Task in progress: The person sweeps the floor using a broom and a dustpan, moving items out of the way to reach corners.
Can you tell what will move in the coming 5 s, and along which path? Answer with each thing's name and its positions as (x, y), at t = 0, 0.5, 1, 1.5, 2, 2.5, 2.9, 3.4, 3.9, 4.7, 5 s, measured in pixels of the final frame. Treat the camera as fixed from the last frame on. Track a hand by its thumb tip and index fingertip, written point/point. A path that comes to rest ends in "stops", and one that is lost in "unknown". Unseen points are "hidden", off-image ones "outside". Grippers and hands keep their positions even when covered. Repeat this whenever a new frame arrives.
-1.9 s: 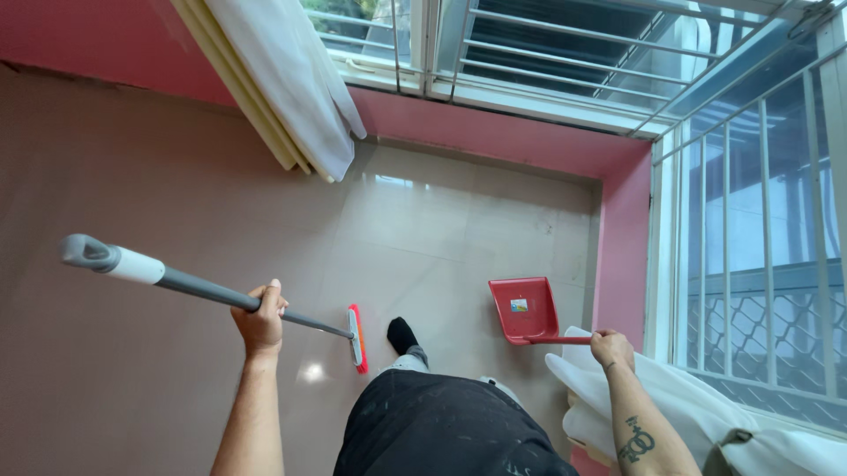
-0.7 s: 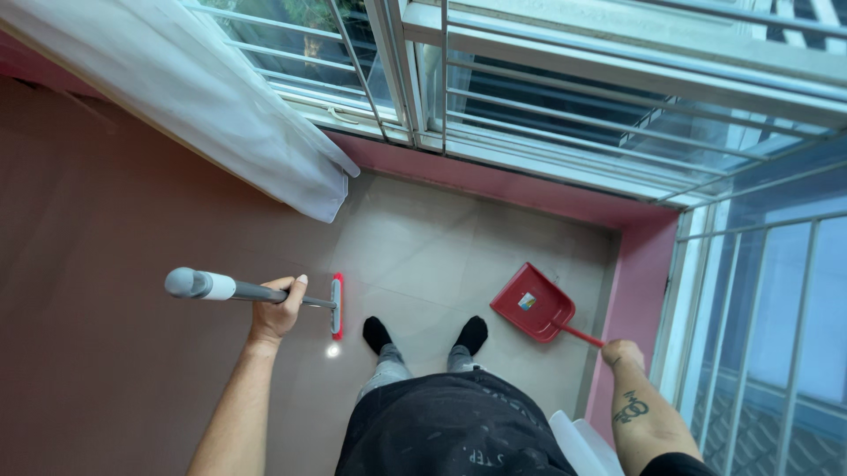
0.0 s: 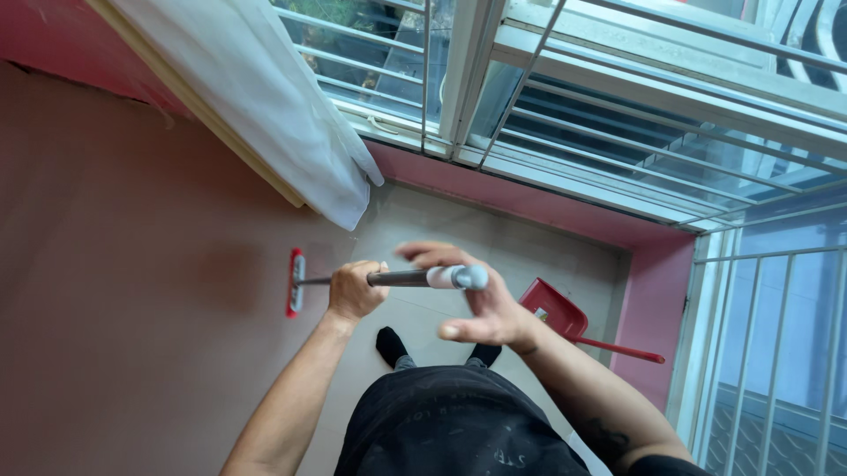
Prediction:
red broom with gray handle: (328, 280) (286, 259) (431, 281) (486, 296) (332, 256) (439, 268) (542, 289) (491, 257) (451, 281) (554, 303) (431, 288)
left hand: (384, 266)/(374, 282) (339, 274)/(330, 281) (474, 288)/(471, 291) (526, 296)/(515, 306) (362, 274)/(365, 271) (473, 285)/(468, 285) (581, 311)/(558, 322) (523, 273)/(506, 282) (482, 292)/(465, 302) (606, 313)/(579, 331) (474, 282)/(461, 293)
right hand: (451, 326)/(426, 248) (334, 311)/(355, 317) (523, 313)/(549, 323) (632, 337)/(654, 352) (402, 320)/(412, 321) (518, 343)/(535, 349) (632, 387)/(663, 404) (604, 346)/(613, 358) (538, 338)/(555, 349) (742, 369)/(746, 392) (554, 311)/(561, 328)

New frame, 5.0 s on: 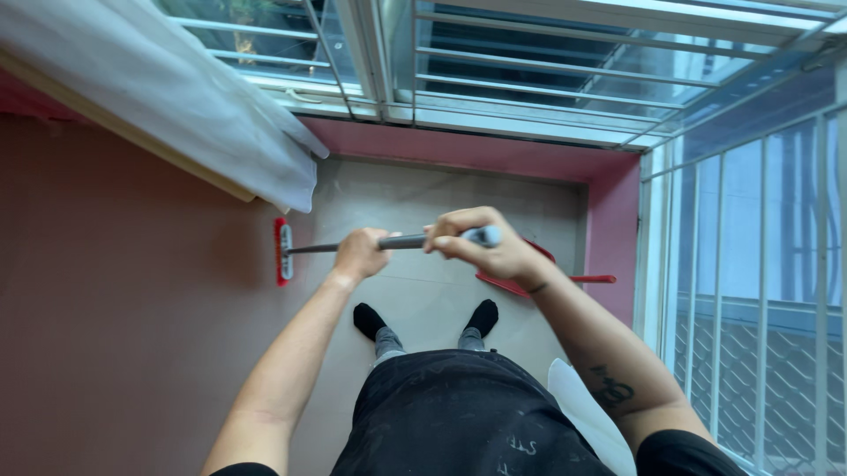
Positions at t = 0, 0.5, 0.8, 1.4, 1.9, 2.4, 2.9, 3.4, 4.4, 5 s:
red broom with gray handle: (335, 247) (360, 254) (444, 222) (403, 217) (442, 215) (607, 198) (746, 174) (606, 155) (442, 158) (330, 203)
left hand: (396, 235)/(388, 249) (414, 248)/(410, 250) (496, 228)/(486, 234) (451, 222)/(445, 231) (483, 225)/(469, 235) (650, 212)/(620, 229) (718, 189)/(708, 193) (626, 155)/(637, 147) (423, 174)/(425, 176) (383, 216)/(380, 216)
right hand: (438, 241)/(453, 258) (438, 248)/(464, 251) (542, 239)/(555, 249) (516, 219)/(532, 235) (530, 240)/(550, 254) outside outside (628, 134)/(644, 153) (409, 150)/(435, 169) (390, 218)/(408, 228)

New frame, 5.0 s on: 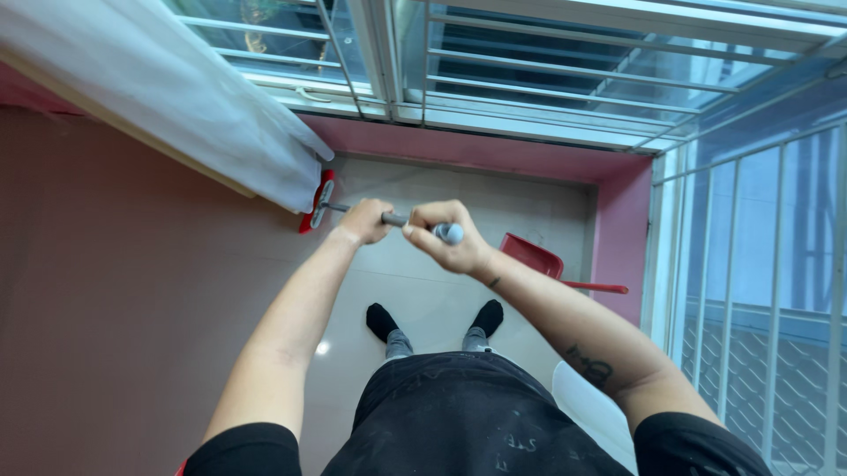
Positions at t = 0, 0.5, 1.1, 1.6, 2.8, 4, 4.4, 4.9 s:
red broom with gray handle: (347, 209) (501, 240) (360, 221) (486, 242) (530, 246) (481, 240) (601, 268) (543, 239)
left hand: (397, 222)/(393, 221) (510, 240)/(499, 253) (406, 230)/(392, 239) (527, 260)/(527, 260) (565, 261)/(552, 269) (518, 245)/(510, 253) (634, 271)/(616, 281) (552, 246)/(536, 255)
right hand: (408, 228)/(425, 238) (539, 244)/(559, 266) (421, 262)/(443, 273) (549, 272)/(584, 290) (645, 277)/(675, 295) (578, 270)/(596, 284) (772, 293)/(802, 318) (646, 297)/(657, 304)

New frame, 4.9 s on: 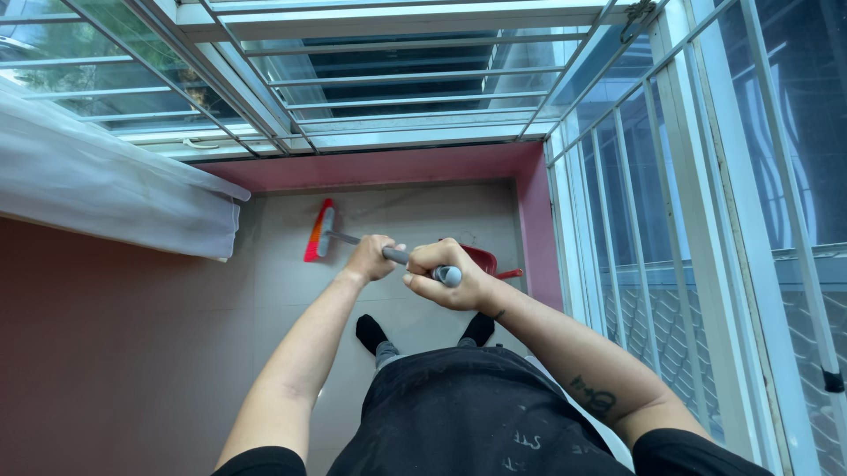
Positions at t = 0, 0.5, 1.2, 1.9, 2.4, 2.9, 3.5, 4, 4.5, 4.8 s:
red broom with gray handle: (357, 241) (480, 243) (387, 243) (366, 229) (462, 252) (366, 226) (458, 269) (356, 242) (449, 250) (355, 235)
left hand: (404, 245)/(392, 257) (491, 250)/(484, 261) (440, 248)/(429, 258) (420, 232)/(408, 245) (475, 261)/(470, 269) (422, 236)/(405, 250) (475, 283)/(465, 285) (405, 251)/(393, 263) (458, 261)/(454, 267) (409, 241)/(402, 249)
right hand: (410, 278)/(427, 282) (497, 239)/(531, 261) (447, 257)/(468, 269) (433, 251)/(455, 263) (458, 250)/(502, 267) (437, 269)/(468, 280) (465, 281)/(501, 301) (412, 291)/(435, 298) (456, 255)/(485, 273) (427, 250)/(450, 264)

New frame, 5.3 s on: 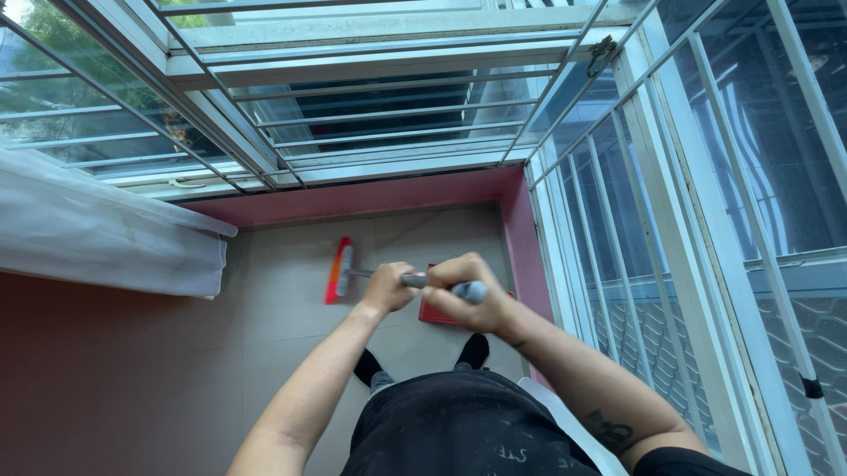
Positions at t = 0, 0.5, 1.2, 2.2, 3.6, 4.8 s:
red broom with gray handle: (371, 275) (381, 281) (388, 276) (277, 276) (65, 360) outside
left hand: (419, 282)/(413, 284) (436, 283)/(437, 292) (447, 276)/(442, 280) (347, 291)/(336, 299) (175, 338)/(171, 348) outside
right hand: (429, 294)/(451, 303) (455, 286)/(482, 306) (465, 274)/(485, 288) (323, 332)/(335, 349) (50, 371)/(80, 373) outside

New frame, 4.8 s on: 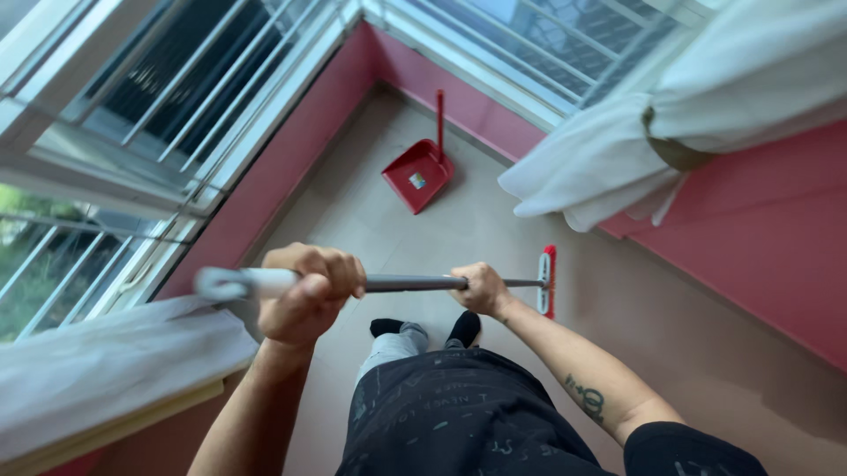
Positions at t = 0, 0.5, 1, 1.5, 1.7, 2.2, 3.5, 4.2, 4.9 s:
red broom with gray handle: (507, 283) (630, 308) (555, 281) (524, 270) (560, 277) (550, 267) (449, 249) (456, 265) (508, 270)
left hand: (315, 286)/(312, 304) (545, 302)/(540, 305) (501, 314)/(496, 310) (451, 306)/(447, 307) (491, 320)/(485, 312) (501, 318)/(492, 316) (380, 330)/(372, 340) (414, 320)/(399, 333) (436, 328)/(425, 332)
right hand: (449, 280)/(463, 287) (573, 311)/(586, 302) (513, 287)/(530, 280) (496, 284)/(499, 282) (527, 288)/(533, 287) (517, 287)/(523, 274) (433, 284)/(434, 275) (443, 293)/(445, 283) (486, 288)/(497, 286)

